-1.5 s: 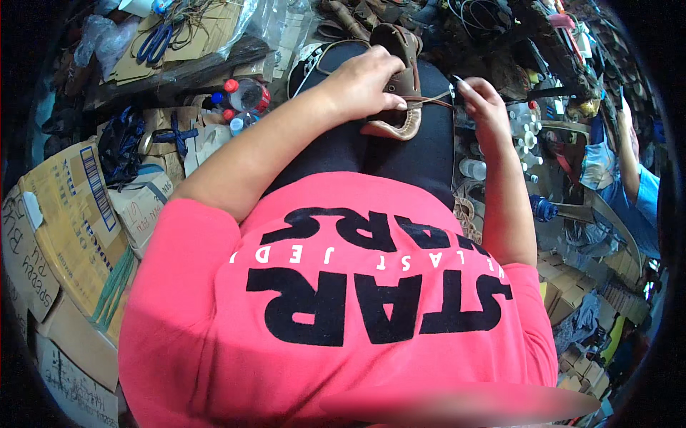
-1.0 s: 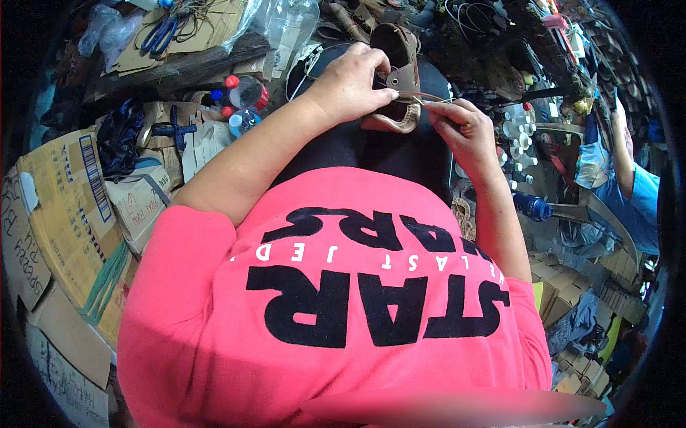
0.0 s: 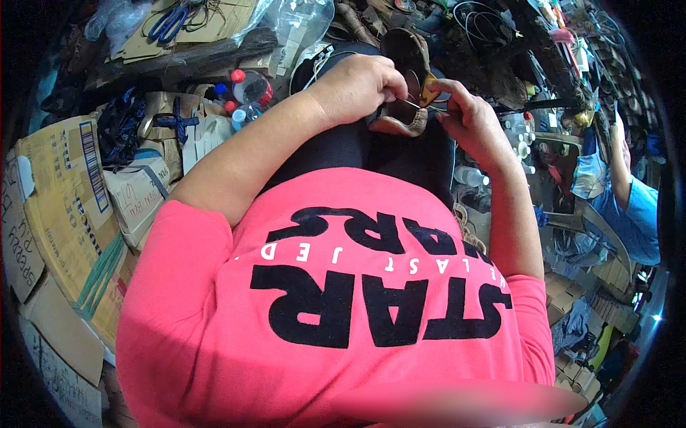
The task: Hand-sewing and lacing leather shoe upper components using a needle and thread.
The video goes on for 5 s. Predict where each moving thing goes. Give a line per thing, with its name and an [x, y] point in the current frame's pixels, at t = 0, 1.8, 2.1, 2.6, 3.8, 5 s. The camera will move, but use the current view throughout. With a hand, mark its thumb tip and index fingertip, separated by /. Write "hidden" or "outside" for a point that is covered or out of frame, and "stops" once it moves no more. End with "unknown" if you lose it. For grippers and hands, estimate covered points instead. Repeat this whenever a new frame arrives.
sewing needle with thread: [411, 103] [434, 108] [429, 104] [426, 104] [420, 100] [350, 76]
left hand: [390, 93]/[408, 92] [396, 101]/[406, 97] [394, 94]/[407, 90] [393, 93]/[408, 91] [392, 98]/[398, 92] [328, 69]/[339, 56]
right hand: [446, 120]/[432, 85] [441, 122]/[442, 109] [437, 115]/[431, 101] [435, 112]/[427, 99] [433, 108]/[433, 103] [468, 128]/[468, 117]

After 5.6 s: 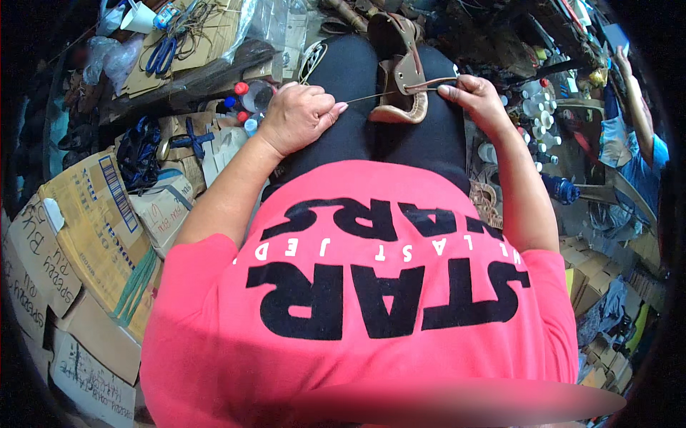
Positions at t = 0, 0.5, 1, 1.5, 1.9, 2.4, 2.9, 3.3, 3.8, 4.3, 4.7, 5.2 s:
brown leather shoe upper: [400, 71] [400, 71] [415, 37] [420, 49] [350, 45] [335, 76] [344, 77] [337, 84] [332, 86] [341, 85] [369, 55] [376, 54]
sewing needle with thread: [348, 102] [321, 99] [385, 63] [455, 35] [549, 133] [629, 140] [450, 51] [352, 44] [347, 49] [350, 53] hidden hidden
left hand: [344, 110]/[320, 115] [344, 63]/[399, 48] [415, 17]/[415, 2] [425, 26]/[435, 1] [338, 6]/outside [331, 38]/[330, 37] [334, 41]/[335, 41] [332, 43]/[332, 44] [328, 44]/[329, 45] [337, 50]/[332, 51] [356, 57]/[359, 32] [362, 56]/[365, 35]
right hand: [440, 92]/[456, 102] [441, 92]/[453, 102] [515, 61]/[525, 48] [474, 57]/[467, 52] [566, 148]/[554, 147] [659, 184]/[659, 175] unknown

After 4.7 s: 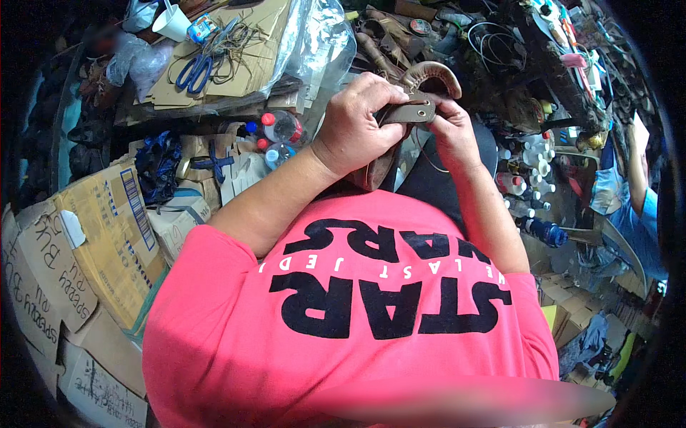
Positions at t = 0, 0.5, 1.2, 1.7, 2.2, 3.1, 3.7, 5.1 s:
brown leather shoe upper: [405, 118] [411, 118] [377, 111] [369, 94] [359, 91] [339, 101] [342, 95] [342, 92]
sewing needle with thread: hidden hidden hidden [398, 105] [390, 104] [441, 120] [518, 180] [489, 147]
left hand: [395, 121]/[404, 99] [401, 120]/[408, 102] [372, 79]/[391, 85] [391, 101]/[399, 89] [382, 104]/[371, 83] [361, 112]/[359, 110] [359, 112]/[362, 107] [359, 79]/[362, 80]
right hand: [420, 113]/[415, 99] [423, 112]/[417, 101] [464, 119]/[457, 108] [403, 113]/[402, 109] [405, 118]/[397, 113] [456, 115]/[459, 119] [536, 178]/[542, 166] [489, 148]/[496, 151]

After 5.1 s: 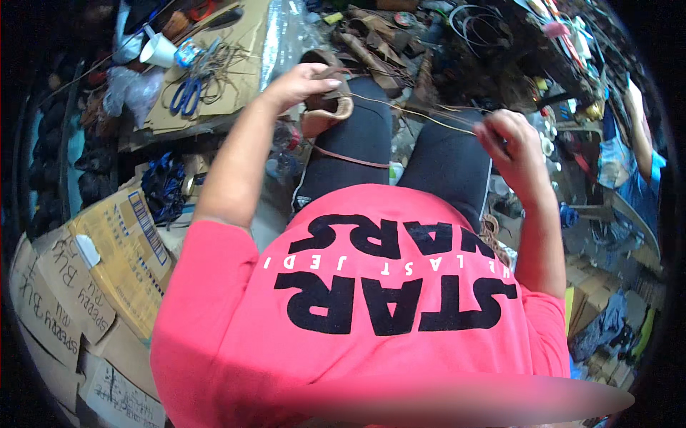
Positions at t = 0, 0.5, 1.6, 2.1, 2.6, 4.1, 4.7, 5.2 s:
brown leather shoe upper: [326, 96] [355, 71] [433, 120] [433, 120] [442, 124] [450, 122] [426, 120] [421, 120]
sewing needle with thread: [476, 131] [460, 130] [548, 188] [459, 144] [468, 154] [458, 150] [386, 130] [375, 103]
left hand: [340, 82]/[344, 82] [363, 75]/[368, 65] [435, 141]/[422, 130] [438, 139]/[423, 131] [451, 143]/[460, 142] [452, 136]/[458, 123] [375, 130]/[374, 127] [355, 62]/[356, 64]
right hand: [476, 132]/[484, 134] [467, 144]/[471, 130] [558, 181]/[563, 168] [467, 148]/[468, 146] [465, 153]/[464, 148] [464, 152]/[469, 140] [440, 145]/[443, 110] [436, 147]/[434, 109]

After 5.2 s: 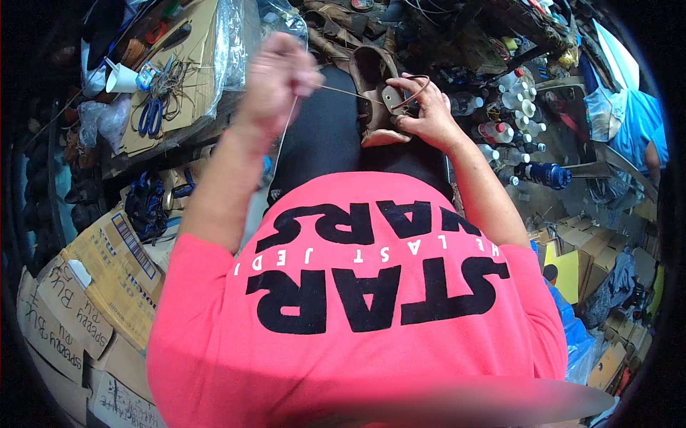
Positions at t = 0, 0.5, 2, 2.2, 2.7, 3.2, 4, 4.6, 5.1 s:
sewing needle with thread: [315, 86] hidden [412, 111] [413, 110] [484, 96] [486, 153] [480, 171] [415, 118] [410, 118]
left hand: [288, 49]/[289, 51] [283, 66]/[287, 52] [400, 112]/[398, 103] [409, 101]/[395, 89] [397, 114]/[384, 110] [394, 118]/[384, 108] [412, 106]/[394, 84] [391, 115]/[393, 106] [386, 120]/[395, 104]
right hand: [402, 122]/[393, 84] [390, 118]/[399, 82] [417, 115]/[412, 98] [416, 111]/[415, 104] [495, 98]/[490, 94] [484, 162]/[488, 160] [482, 180]/[485, 178] [433, 123]/[430, 117] [422, 117]/[415, 110]

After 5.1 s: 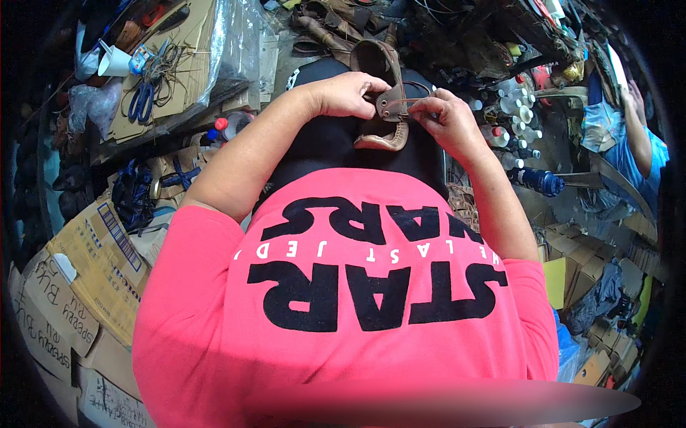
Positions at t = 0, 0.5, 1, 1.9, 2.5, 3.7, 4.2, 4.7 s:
brown leather shoe upper: [381, 96] [402, 100] [415, 100] [404, 100] [381, 101] [375, 103] [378, 101] [384, 100]
sewing needle with thread: [407, 117] [437, 123] [446, 124] [443, 120] [397, 121] [61, 124] [406, 149] [449, 127]
left hand: [383, 117]/[393, 101] [415, 117]/[423, 105] [426, 117]/[436, 106] [418, 114]/[427, 105] [376, 118]/[383, 107] [58, 124]/[59, 129] [387, 126]/[376, 96] [385, 114]/[381, 105]
right hand: [419, 116]/[413, 108] [442, 125]/[440, 119] [447, 125]/[442, 120] [451, 121]/[452, 119] [406, 126]/[419, 99] [388, 137]/[371, 92] [412, 157]/[420, 148] [454, 136]/[460, 138]

